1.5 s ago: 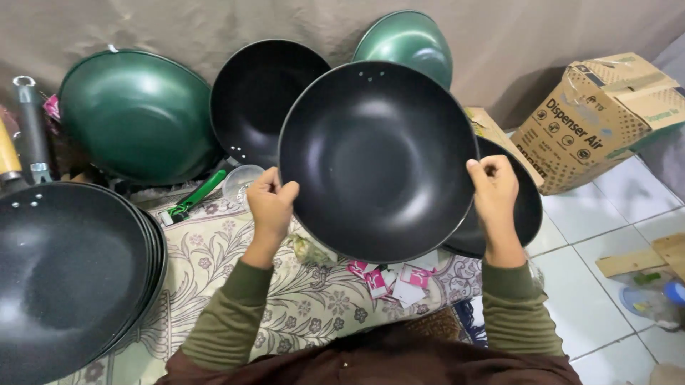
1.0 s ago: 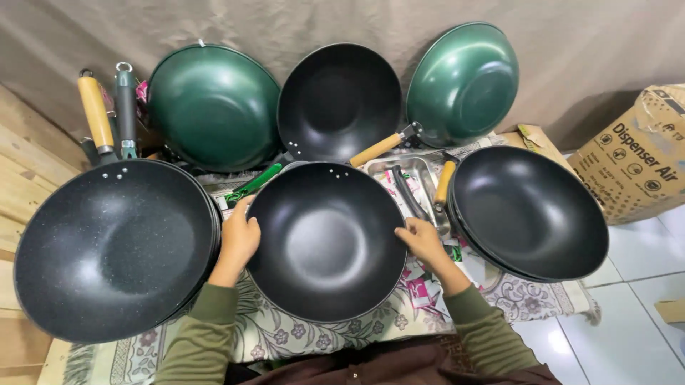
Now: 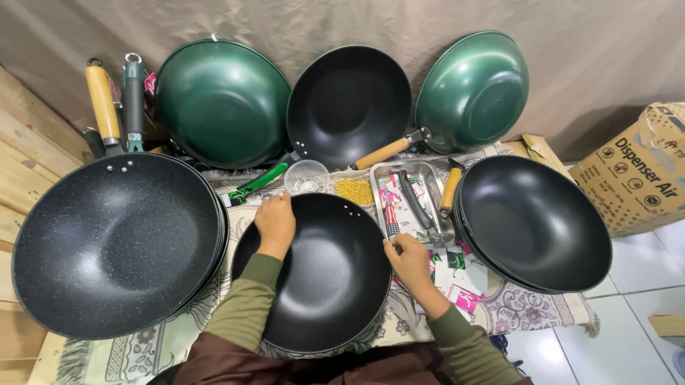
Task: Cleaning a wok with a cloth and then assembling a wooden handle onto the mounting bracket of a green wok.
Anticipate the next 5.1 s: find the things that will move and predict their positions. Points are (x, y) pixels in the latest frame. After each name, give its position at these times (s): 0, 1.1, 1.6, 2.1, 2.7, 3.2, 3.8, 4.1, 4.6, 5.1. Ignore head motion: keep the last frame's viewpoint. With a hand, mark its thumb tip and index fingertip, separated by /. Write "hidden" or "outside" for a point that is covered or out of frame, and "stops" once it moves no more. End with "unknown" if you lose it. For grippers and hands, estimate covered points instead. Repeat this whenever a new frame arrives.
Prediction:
wooden handle with hanging ring: (451, 190) (445, 190) (431, 193) (413, 175) (361, 185) (355, 196) (384, 190) (407, 192) (400, 199) (400, 199)
left hand: (285, 202)/(286, 202) (419, 214)/(423, 206) (401, 202)/(402, 193) (397, 198)/(392, 181) (378, 197)/(367, 181) (362, 191)/(370, 191) (374, 215)/(371, 196) (351, 223)/(352, 207) (398, 267)/(366, 244) (388, 294)/(382, 266)
right hand: (385, 242)/(390, 249) (441, 209)/(428, 209) (419, 211)/(408, 210) (397, 215)/(389, 211) (394, 202)/(384, 197) (380, 210)/(359, 225) (352, 231)/(364, 210) (365, 211)/(379, 193) (362, 215)/(372, 199) (361, 219)/(373, 201)

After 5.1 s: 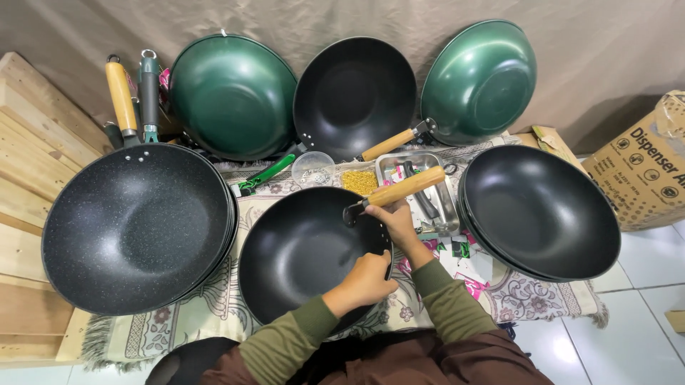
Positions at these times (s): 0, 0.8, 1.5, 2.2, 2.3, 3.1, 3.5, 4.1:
green wok with black interior: (315, 260) (325, 240) (299, 227) (302, 210) (303, 212) (289, 222) (290, 225) (290, 228)
wooden handle with hanging ring: (404, 187) (425, 136) (372, 124) (429, 101) (413, 96) (302, 116) (287, 126) (291, 135)
left hand: (390, 280)/(385, 254) (311, 232)/(330, 216) (302, 197)/(298, 212) (279, 184)/(281, 201) (279, 181)/(281, 200) (276, 180)/(280, 201) (279, 183)/(284, 204) (271, 196)/(284, 206)
right hand: (365, 208)/(377, 190) (368, 144)/(389, 140) (331, 145)/(354, 139) (359, 122)/(376, 101) (346, 134)/(363, 107) (290, 188)/(283, 123) (294, 191)/(280, 142) (296, 201)/(285, 150)

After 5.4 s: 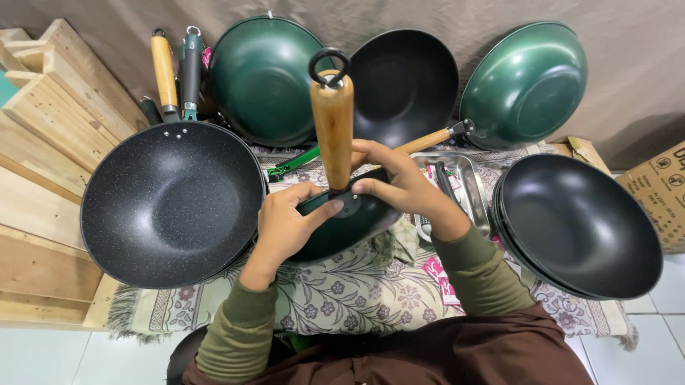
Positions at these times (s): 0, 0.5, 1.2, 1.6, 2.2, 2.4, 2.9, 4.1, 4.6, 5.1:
green wok with black interior: (340, 225) (339, 228) (318, 220) (308, 204) (303, 201) (304, 200) (310, 203) (317, 232) stops
wooden handle with hanging ring: (334, 128) (333, 137) (273, 121) (220, 107) (204, 106) (204, 103) (226, 106) (308, 132) (324, 134) (327, 134)
clear plastic cup of screws: hidden hidden hidden hidden (366, 158) (380, 163) (394, 209) (390, 219) stops
left hand: (341, 199)/(325, 209) (340, 202)/(325, 212) (316, 197)/(317, 195) (291, 185)/(285, 192) (285, 181)/(279, 188) (283, 178)/(277, 185) (296, 182)/(291, 190) (336, 201)/(318, 217) (338, 206)/(327, 216) (340, 208)/(329, 212)
right hand: (352, 184)/(344, 144) (343, 209)/(345, 186) (319, 197)/(313, 164) (361, 123)/(363, 121) (378, 172)/(382, 155) (391, 177)/(394, 157) (411, 210)/(409, 200) (324, 210)/(311, 189) (327, 210)/(311, 193) (329, 207)/(315, 195)

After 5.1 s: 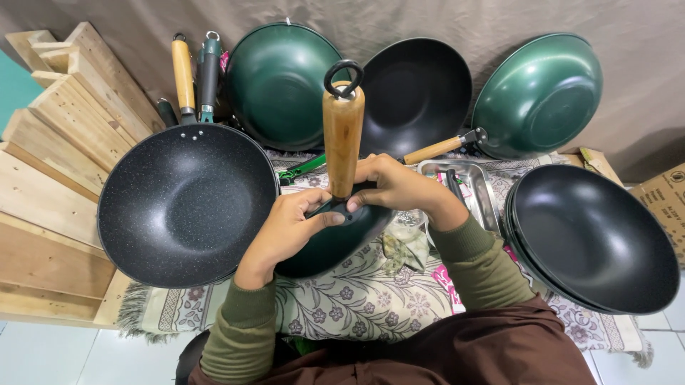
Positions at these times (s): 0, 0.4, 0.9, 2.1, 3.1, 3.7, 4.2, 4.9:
green wok with black interior: (330, 235) (329, 235) (329, 235) (333, 213) (333, 216) (334, 220) (341, 225) (349, 230)
wooden handle with hanging ring: (342, 139) (336, 140) (338, 144) (300, 131) (307, 135) (318, 140) (345, 153) (393, 175)
left hand: (353, 211)/(342, 216) (338, 203)/(334, 217) (339, 207)/(335, 219) (339, 201)/(324, 212) (341, 201)/(324, 214) (335, 207)/(319, 218) (341, 214)/(331, 219) (365, 220)/(354, 223)
right hand: (342, 211)/(328, 198) (340, 211)/(326, 196) (341, 213)/(328, 198) (409, 190)/(407, 186) (407, 207)/(407, 208) (404, 206)/(404, 208) (418, 167)/(423, 164) (363, 208)/(367, 212)

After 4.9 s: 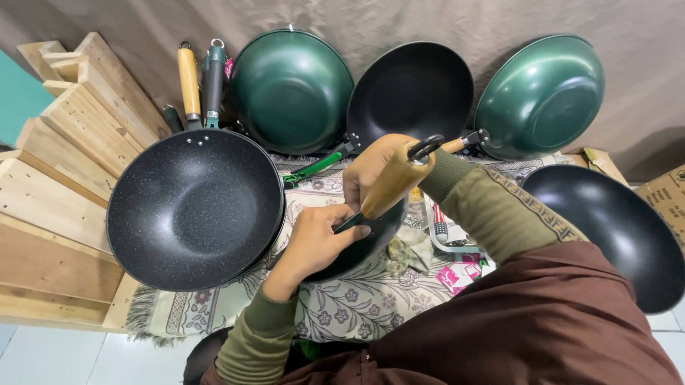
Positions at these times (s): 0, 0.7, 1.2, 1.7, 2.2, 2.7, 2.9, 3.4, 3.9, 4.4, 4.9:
green wok with black interior: (351, 237) (352, 238) (353, 237) (352, 237) (352, 238) (347, 242) (346, 246) (338, 242) (337, 232) (329, 215) (326, 214)
wooden handle with hanging ring: (394, 182) (393, 176) (389, 172) (384, 170) (382, 170) (369, 172) (364, 182) (342, 170) (326, 163) (272, 148) (265, 147)
left hand: (367, 227)/(356, 230) (364, 225)/(354, 229) (364, 223)/(354, 224) (361, 221)/(351, 225) (359, 220)/(350, 226) (362, 223)/(349, 234) (356, 229)/(340, 247) (358, 218)/(342, 234) (348, 213)/(329, 228) (330, 197)/(312, 219) (335, 193)/(315, 219)
right hand: (365, 215)/(368, 218) (361, 220)/(374, 213) (360, 218)/(369, 217) (375, 224)/(377, 224) (383, 225)/(362, 208) (363, 224)/(356, 209) (364, 224)/(355, 210) (354, 213)/(340, 203) (343, 194)/(339, 162) (405, 206)/(402, 205) (410, 215)/(411, 213)

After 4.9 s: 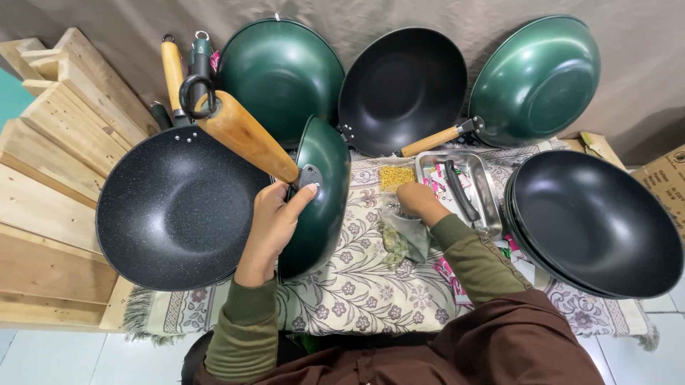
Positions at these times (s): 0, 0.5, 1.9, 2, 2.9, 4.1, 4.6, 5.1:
wooden handle with hanging ring: (249, 137) (254, 137) (273, 140) (275, 142) (286, 143) stops
small metal nut: hidden hidden (365, 179) (349, 185) (335, 190) stops
left hand: (323, 182)/(304, 209) (320, 181)/(306, 205) (327, 190)/(309, 213) (331, 191)/(311, 214) (340, 183)/(322, 207) stops
right hand: (405, 204)/(406, 201) (403, 206)/(404, 203) (363, 180)/(371, 173) (349, 185)/(354, 180) (336, 192)/(333, 186) (338, 194)/(342, 189) (337, 196)/(336, 184) (338, 189)/(332, 183)

